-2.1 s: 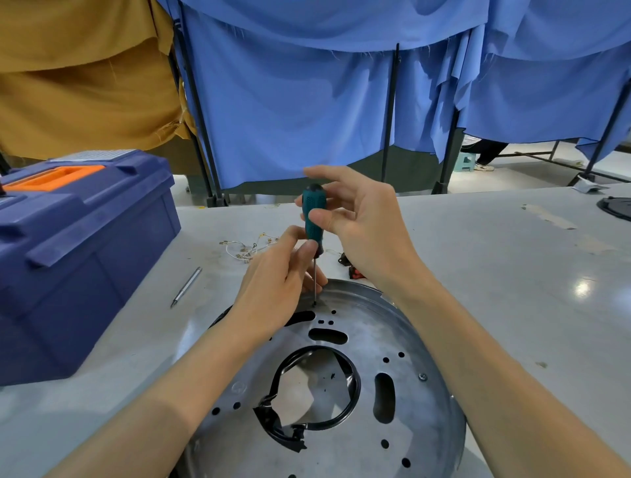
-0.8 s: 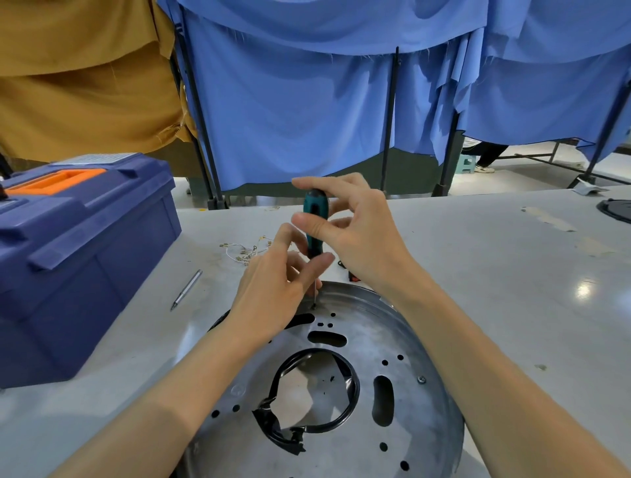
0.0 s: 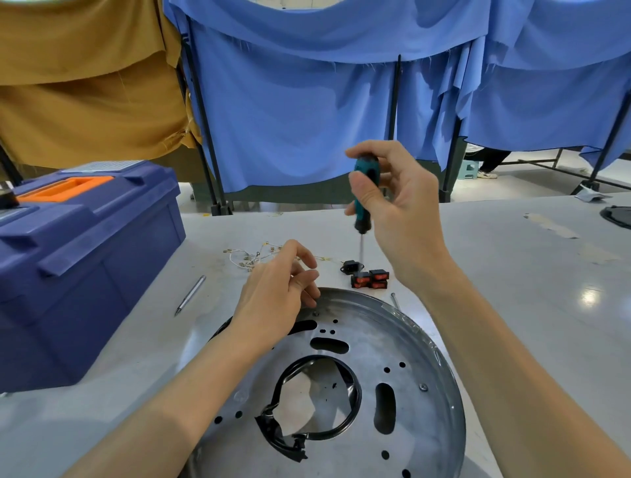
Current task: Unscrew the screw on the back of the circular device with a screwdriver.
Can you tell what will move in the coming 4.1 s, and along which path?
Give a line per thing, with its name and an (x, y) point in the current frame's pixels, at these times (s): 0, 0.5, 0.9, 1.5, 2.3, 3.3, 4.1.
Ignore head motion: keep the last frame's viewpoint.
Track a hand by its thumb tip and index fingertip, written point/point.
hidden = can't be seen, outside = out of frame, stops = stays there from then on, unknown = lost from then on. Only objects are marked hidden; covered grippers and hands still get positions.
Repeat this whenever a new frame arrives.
teal-handled screwdriver: (364, 202) (348, 284) (347, 284) (346, 285) (346, 285) (529, 332) (443, 300)
metal screw: (315, 312) hidden hidden hidden hidden (397, 280) hidden
left hand: (309, 269)/(315, 269) (308, 296)/(323, 296) (314, 292)/(319, 293) (298, 299)/(316, 292) (290, 290)/(317, 274) (310, 286)/(326, 270) (311, 282)/(321, 283)
right hand: (353, 174)/(347, 156) (340, 304)/(331, 297) (341, 303)/(332, 299) (341, 302)/(329, 298) (339, 301)/(330, 295) (407, 285)/(412, 293) (374, 322)/(397, 311)

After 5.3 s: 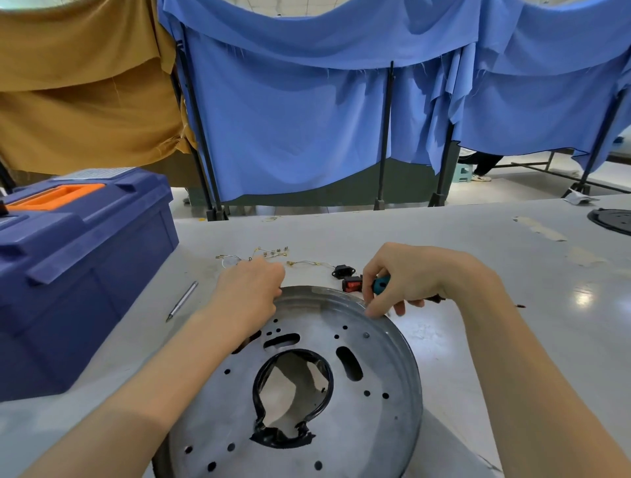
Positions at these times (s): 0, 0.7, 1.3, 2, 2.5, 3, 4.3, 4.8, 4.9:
teal-handled screwdriver: (386, 286) (381, 283) (377, 282) (356, 213) (325, 249) (323, 248) (311, 246) (302, 247) (305, 248)
round metal device with holes: (294, 392) (299, 397) (315, 400) stops
metal screw: (366, 335) (366, 335) (366, 335) (366, 335) (366, 335) (296, 321) stops
left hand: (274, 282)/(271, 284) (267, 290)/(282, 288) (292, 296)/(287, 298) (304, 294)/(299, 304) (296, 282)/(275, 308) (296, 283)/(283, 308) (310, 263)/(317, 245) (314, 263)/(298, 266) (316, 263)/(296, 268)
right hand: (364, 313)/(371, 304) (363, 306)/(362, 300) (362, 305)/(359, 298) (363, 163)/(358, 175) (316, 209)/(324, 217) (314, 209)/(322, 215) (302, 223)/(298, 188) (296, 232)/(299, 208) (302, 235)/(298, 209)

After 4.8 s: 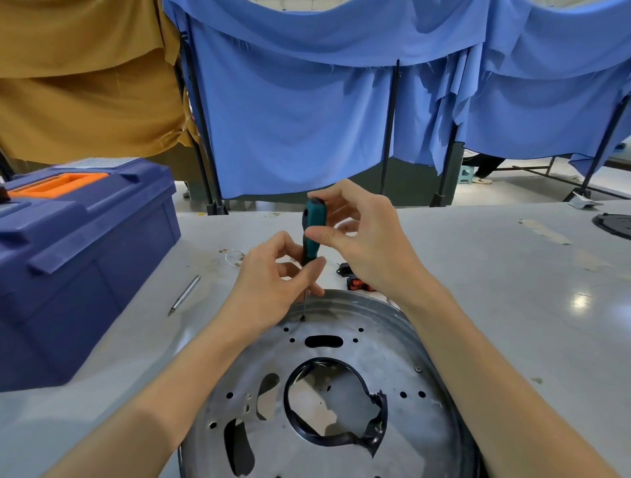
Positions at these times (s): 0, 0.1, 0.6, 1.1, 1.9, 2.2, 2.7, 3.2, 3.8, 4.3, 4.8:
left hand: (323, 259)/(306, 262) (325, 260)/(304, 264) (326, 251)/(324, 264) (333, 256)/(326, 246) (330, 253)/(322, 251) (315, 260)/(321, 256) (317, 260)/(318, 256) (326, 264)/(319, 257) (323, 257)/(316, 256) (312, 253)/(304, 260) (315, 250)/(322, 255)
right hand: (307, 228)/(310, 202) (312, 230)/(309, 204) (329, 235)/(311, 209) (292, 226)/(287, 197) (316, 231)/(294, 193) (295, 227)/(288, 202) (297, 225)/(290, 206) (292, 228)/(284, 206) (294, 226)/(288, 193) (308, 226)/(297, 184) (312, 230)/(296, 187)

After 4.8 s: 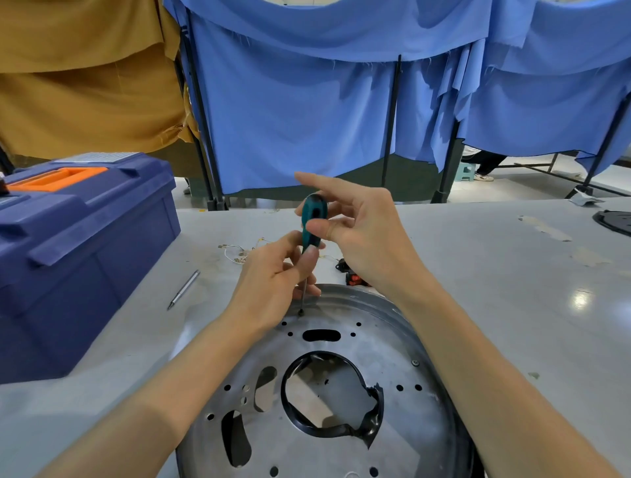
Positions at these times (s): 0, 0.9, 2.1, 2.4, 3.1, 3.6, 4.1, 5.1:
left hand: (313, 244)/(320, 249) (329, 253)/(305, 258) (313, 242)/(317, 254) (320, 245)/(305, 258) (325, 248)/(316, 253) (321, 255)/(305, 257) (319, 251)/(317, 248) (315, 255)/(298, 262)
right hand: (310, 224)/(294, 180) (296, 224)/(289, 191) (318, 223)/(296, 201) (299, 222)/(293, 185) (309, 223)/(293, 202) (306, 224)/(290, 196) (297, 228)/(289, 200) (294, 223)/(283, 196)

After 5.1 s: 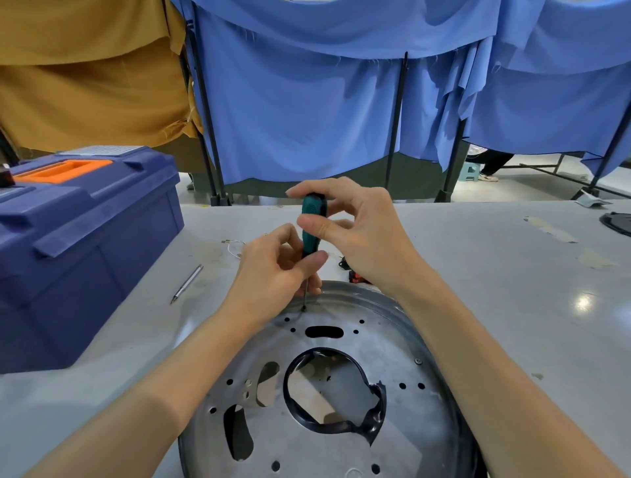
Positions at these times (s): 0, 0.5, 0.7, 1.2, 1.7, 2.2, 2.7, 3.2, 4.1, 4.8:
left hand: (319, 252)/(302, 258) (323, 256)/(301, 256) (313, 248)/(316, 250) (314, 248)/(317, 250) (315, 248)/(319, 249) (318, 249)/(312, 254) (317, 249)/(317, 246) (318, 250)/(316, 251) (319, 249)/(318, 254) (326, 255)/(308, 256)
right hand: (299, 219)/(289, 191) (301, 217)/(291, 180) (326, 219)/(303, 192) (318, 224)/(300, 194) (316, 221)/(296, 192) (314, 223)/(300, 202) (322, 221)/(296, 196) (317, 217)/(294, 195) (319, 224)/(294, 194) (303, 224)/(289, 188)

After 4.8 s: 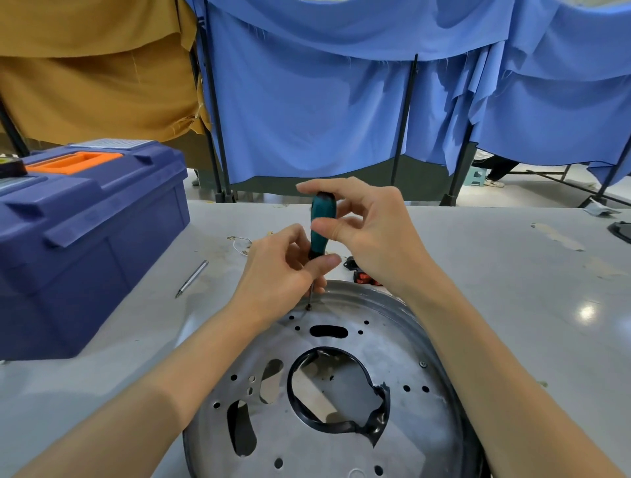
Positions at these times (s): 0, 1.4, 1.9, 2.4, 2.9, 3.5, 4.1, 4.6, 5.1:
left hand: (334, 254)/(315, 255) (330, 241)/(323, 251) (317, 244)/(323, 251) (323, 243)/(328, 242) (323, 253)/(316, 252) (323, 250)/(321, 255) (322, 249)/(324, 252) (322, 247)/(326, 249) (318, 244)/(326, 246)
right hand: (312, 222)/(299, 186) (317, 217)/(307, 181) (329, 217)/(313, 189) (319, 218)/(302, 195) (310, 217)/(300, 192) (319, 222)/(310, 179) (327, 217)/(308, 191) (315, 217)/(303, 194) (308, 215)/(300, 193)

